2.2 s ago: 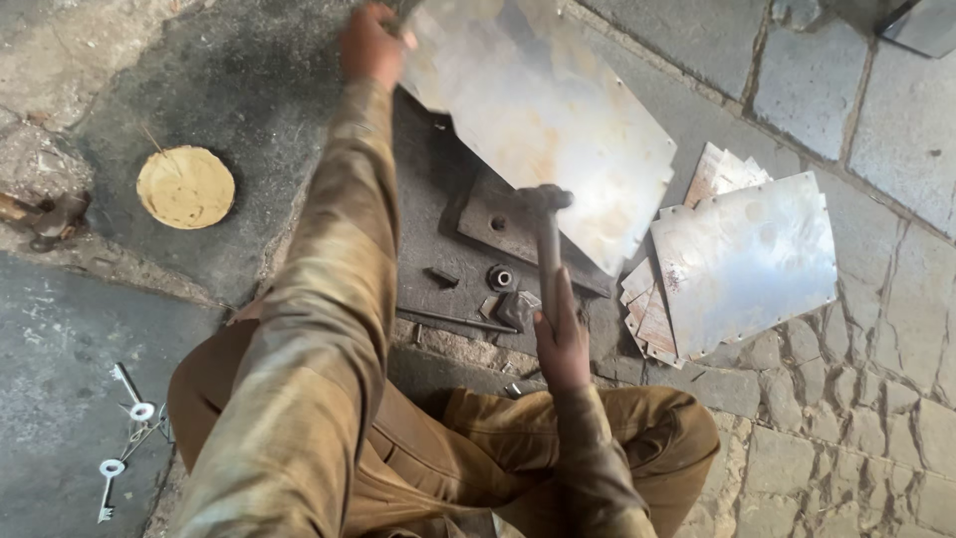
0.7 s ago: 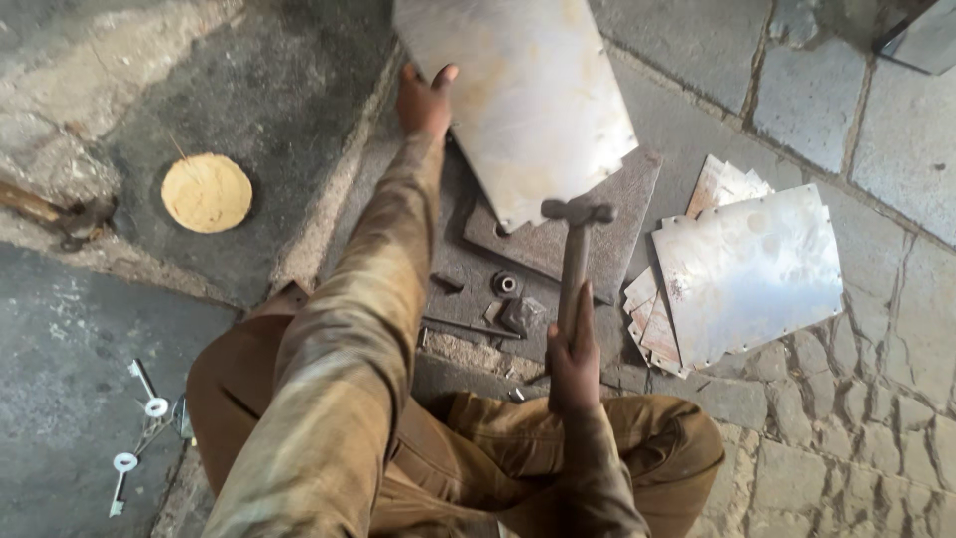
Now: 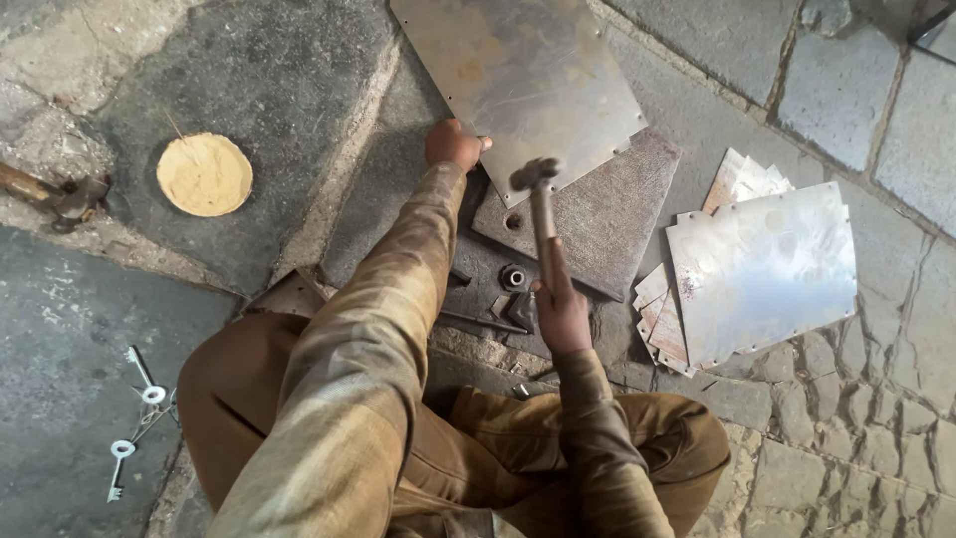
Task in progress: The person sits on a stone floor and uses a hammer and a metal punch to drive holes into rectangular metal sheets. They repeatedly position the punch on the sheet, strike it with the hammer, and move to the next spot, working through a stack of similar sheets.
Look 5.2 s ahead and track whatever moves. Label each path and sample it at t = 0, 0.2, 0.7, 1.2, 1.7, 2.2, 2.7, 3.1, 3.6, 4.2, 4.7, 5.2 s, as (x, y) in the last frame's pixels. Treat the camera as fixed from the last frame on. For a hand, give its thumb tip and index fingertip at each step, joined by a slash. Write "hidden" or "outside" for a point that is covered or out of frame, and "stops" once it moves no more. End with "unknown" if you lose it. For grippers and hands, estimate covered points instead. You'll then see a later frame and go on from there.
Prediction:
ball-peen hammer: (544, 224) (542, 221) (598, 235) (527, 216) (559, 271) (598, 251) (519, 218) (605, 233) (532, 213) (556, 278) (517, 218) (577, 260)
notched metal sheet with rusty back: (520, 75) (521, 71) (496, 71) (493, 57) (483, 64) (479, 67) (482, 60) (451, 70) (454, 49) (495, 91) (493, 85) (475, 85)
left hand: (489, 138)/(458, 126) (488, 141)/(464, 135) (460, 123)/(419, 105) (463, 108)/(420, 75) (385, 78)/(373, 102) (451, 154)/(445, 157) (437, 140)/(422, 143) (450, 153)/(429, 162) (454, 141)/(434, 138) (371, 135)/(350, 117) (365, 135)/(354, 120) (327, 84)/(305, 58)
right hand: (541, 284)/(559, 242) (536, 289)/(553, 246) (550, 267)/(587, 227) (527, 282)/(551, 237) (542, 342)/(572, 299) (555, 284)/(603, 262) (520, 275)/(545, 225) (556, 275)/(600, 235) (528, 281)/(550, 237) (538, 342)/(572, 296) (523, 279)/(542, 230) (551, 332)/(583, 288)

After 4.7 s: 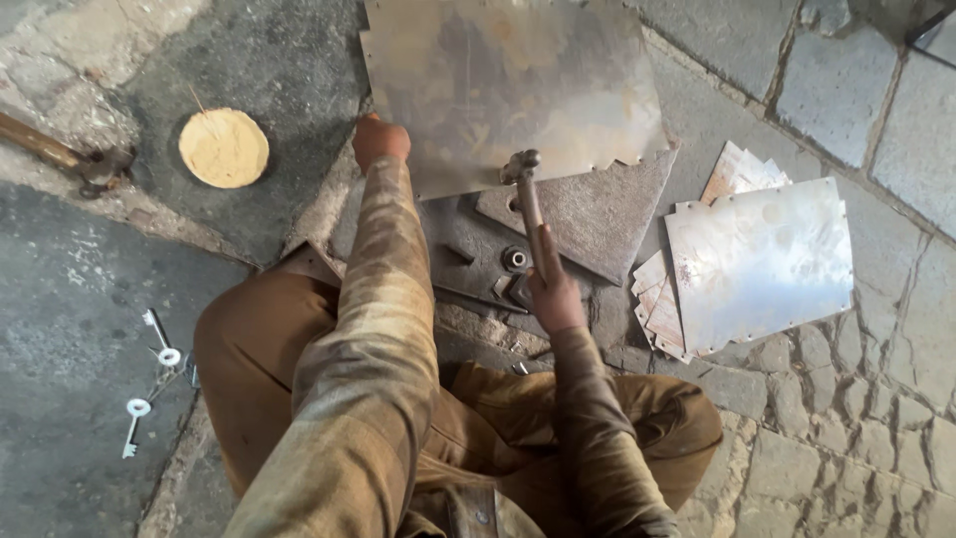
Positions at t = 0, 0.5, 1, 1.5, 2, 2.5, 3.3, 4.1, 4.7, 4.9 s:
ball-peen hammer: (532, 212) (589, 254) (568, 271) (522, 215) (563, 224) (605, 242) (542, 225) (645, 300) (650, 305) (633, 308)
notched metal sheet with rusty back: (511, 87) (496, 88) (466, 85) (455, 81) (432, 71) (445, 73) (433, 66) (448, 93) stops
short steel punch: (378, 277) (378, 277) (378, 277) (378, 277) (378, 277) (378, 277) (378, 277) (378, 277) (404, 242) (413, 231)
left hand: (388, 132)/(377, 119) (356, 83)/(336, 59) (460, 160)/(460, 171) (443, 150)/(443, 162) (411, 120)/(413, 133) (445, 145)/(442, 148) (440, 142)/(438, 147) (499, 318)/(501, 320) (389, 268)/(377, 269) (427, 224)/(413, 220)
right hand: (537, 271)/(556, 224) (563, 323)/(594, 282) (549, 339)/(585, 293) (533, 260)/(558, 214) (550, 291)/(580, 246) (551, 288)/(593, 248) (534, 285)/(555, 244) (583, 300)/(591, 294) (591, 308)/(600, 304) (579, 312)/(587, 307)

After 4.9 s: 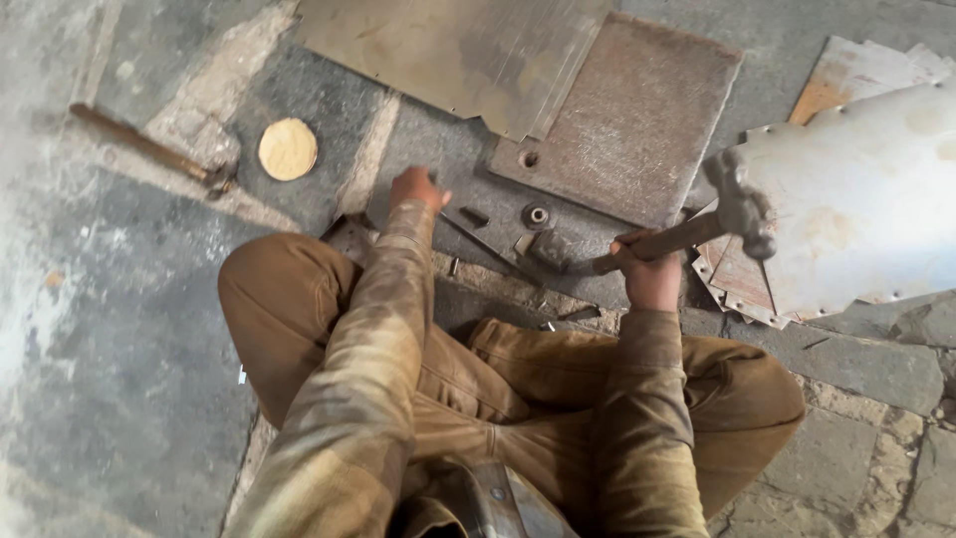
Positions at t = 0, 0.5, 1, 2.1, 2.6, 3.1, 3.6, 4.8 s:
ball-peen hammer: (684, 236) (680, 243) (630, 196) (589, 158) (568, 147) (609, 182) (616, 199) (595, 105)
notched metal sheet with rusty back: (456, 45) (456, 45) (456, 45) (456, 45) (456, 45) (426, 21) (407, 59) (407, 59)
short steel punch: (433, 179) (531, 119) (536, 122) (524, 112) (517, 117) (519, 92) (522, 65) (557, 85)
left hand: (454, 175)/(446, 175) (541, 123)/(543, 118) (549, 126)/(550, 121) (535, 116)/(538, 113) (523, 114)/(522, 116) (444, 116)/(439, 124) (530, 80)/(530, 62) (566, 85)/(569, 78)
right hand: (615, 246)/(625, 239) (607, 250)/(619, 248) (593, 247)/(618, 223) (575, 224)/(609, 170) (568, 212)/(589, 164) (598, 244)/(626, 197) (600, 261)/(634, 220) (591, 172)/(616, 112)

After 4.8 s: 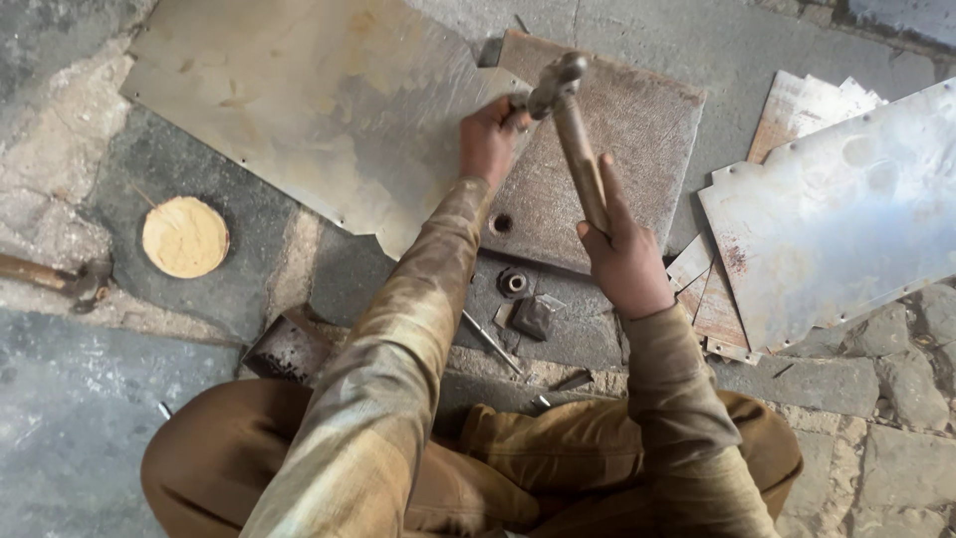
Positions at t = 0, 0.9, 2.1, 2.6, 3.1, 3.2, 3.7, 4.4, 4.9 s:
ball-peen hammer: (578, 154) (644, 90) (706, 245) (696, 235) (638, 193) (643, 177) (611, 129) (589, 191) (614, 190)
notched metal sheet with rusty back: (326, 102) (326, 102) (338, 14) (367, 63) (381, 47) (382, 53) (399, 65) (440, 51) (431, 41)
short steel punch: (517, 111) (511, 100) (436, 358) stops
left hand: (525, 107)/(527, 97) (520, 107)/(520, 93) (354, 84)/(382, 63) (349, 103)/(277, 101) (389, 144)/(363, 114) (389, 141)/(353, 104) (397, 143)/(365, 111) (445, 111)/(423, 103) (444, 109)/(419, 96)
right hand: (580, 232)/(606, 165) (614, 211)/(667, 130) (636, 259)/(653, 257) (631, 254)/(647, 247) (609, 258)/(661, 207) (612, 242)/(662, 188) (601, 194)/(631, 137) (583, 252)/(608, 202) (594, 261)/(626, 213)

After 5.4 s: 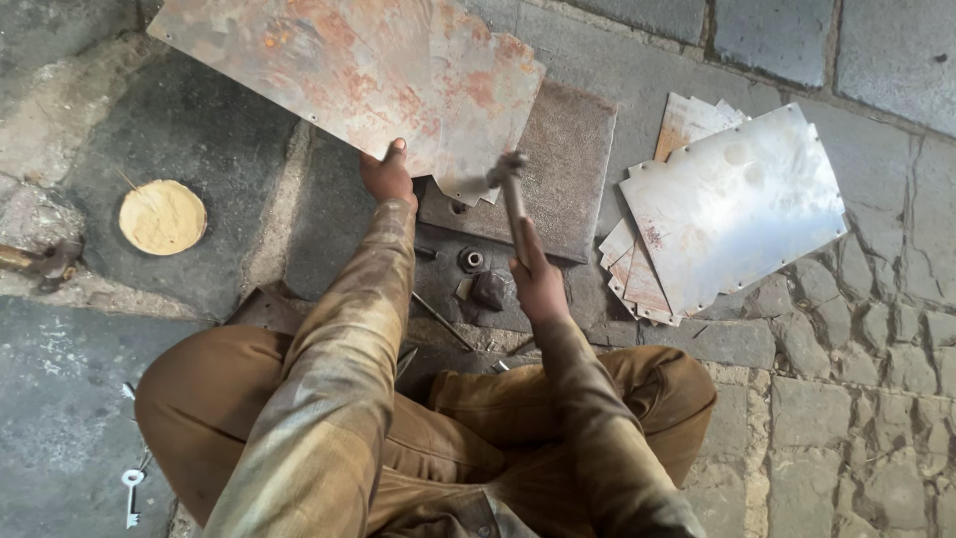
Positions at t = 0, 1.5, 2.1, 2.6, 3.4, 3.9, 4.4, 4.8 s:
ball-peen hammer: (515, 209) (526, 369) (545, 308) (558, 302) (514, 191) (473, 196) (508, 200) (522, 192)
notched metal sheet with rusty back: (358, 72) outside stops
notched metal sheet with rust spot: (735, 208) (735, 208) (745, 112) (560, 112) (550, 88) (556, 94) stops
left hand: (401, 141)/(374, 132) (646, 270)/(631, 275) (684, 86)/(685, 64) (441, 136)/(423, 105) (451, 133)/(437, 129) (456, 141)/(439, 135) (458, 141)/(443, 138) (463, 142)/(447, 139)
right hand: (515, 265)/(530, 225) (525, 337)/(532, 308) (539, 330)/(545, 302) (538, 359)/(550, 328) (512, 253)/(528, 204) (486, 256)/(489, 210) (512, 260)/(523, 216) (523, 251)/(539, 206)

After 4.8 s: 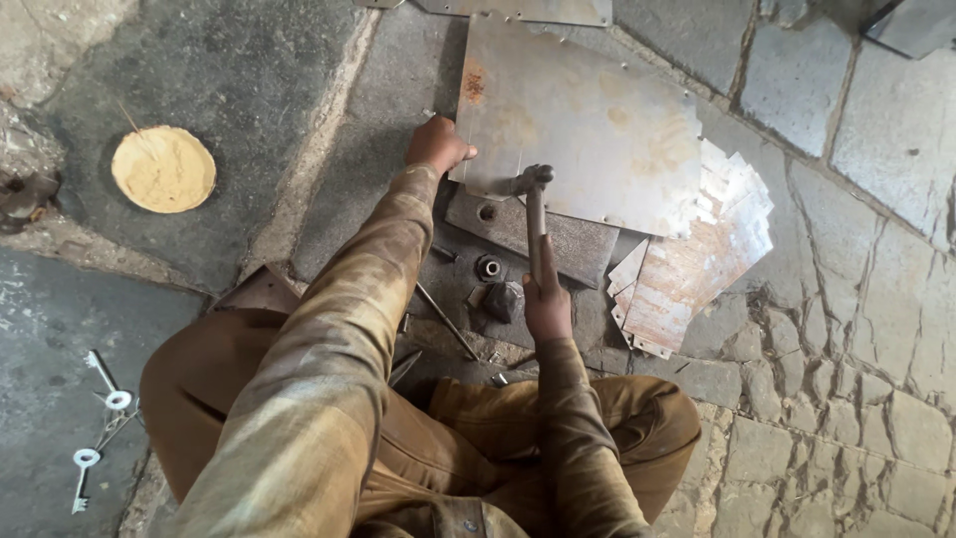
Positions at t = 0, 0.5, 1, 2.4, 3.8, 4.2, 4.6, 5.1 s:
ball-peen hammer: (536, 220) (608, 222) (497, 216) (528, 280) hidden (638, 213) (546, 316) (656, 285)
notched metal sheet with rust spot: (577, 129) (527, 113) (527, 116) (461, 92) (628, 147) (466, 43) (428, 96) (475, 62)
left hand: (476, 154)/(458, 146) (418, 138)/(383, 109) (415, 133)/(379, 106) (372, 120)/(372, 149) (426, 151)/(421, 165) (351, 152)/(342, 167) (446, 184)/(432, 189) (468, 165)/(453, 169)
right hand: (527, 277)/(551, 237) (558, 291)/(617, 249) (507, 274)/(522, 229) (512, 346)/(542, 296) unknown

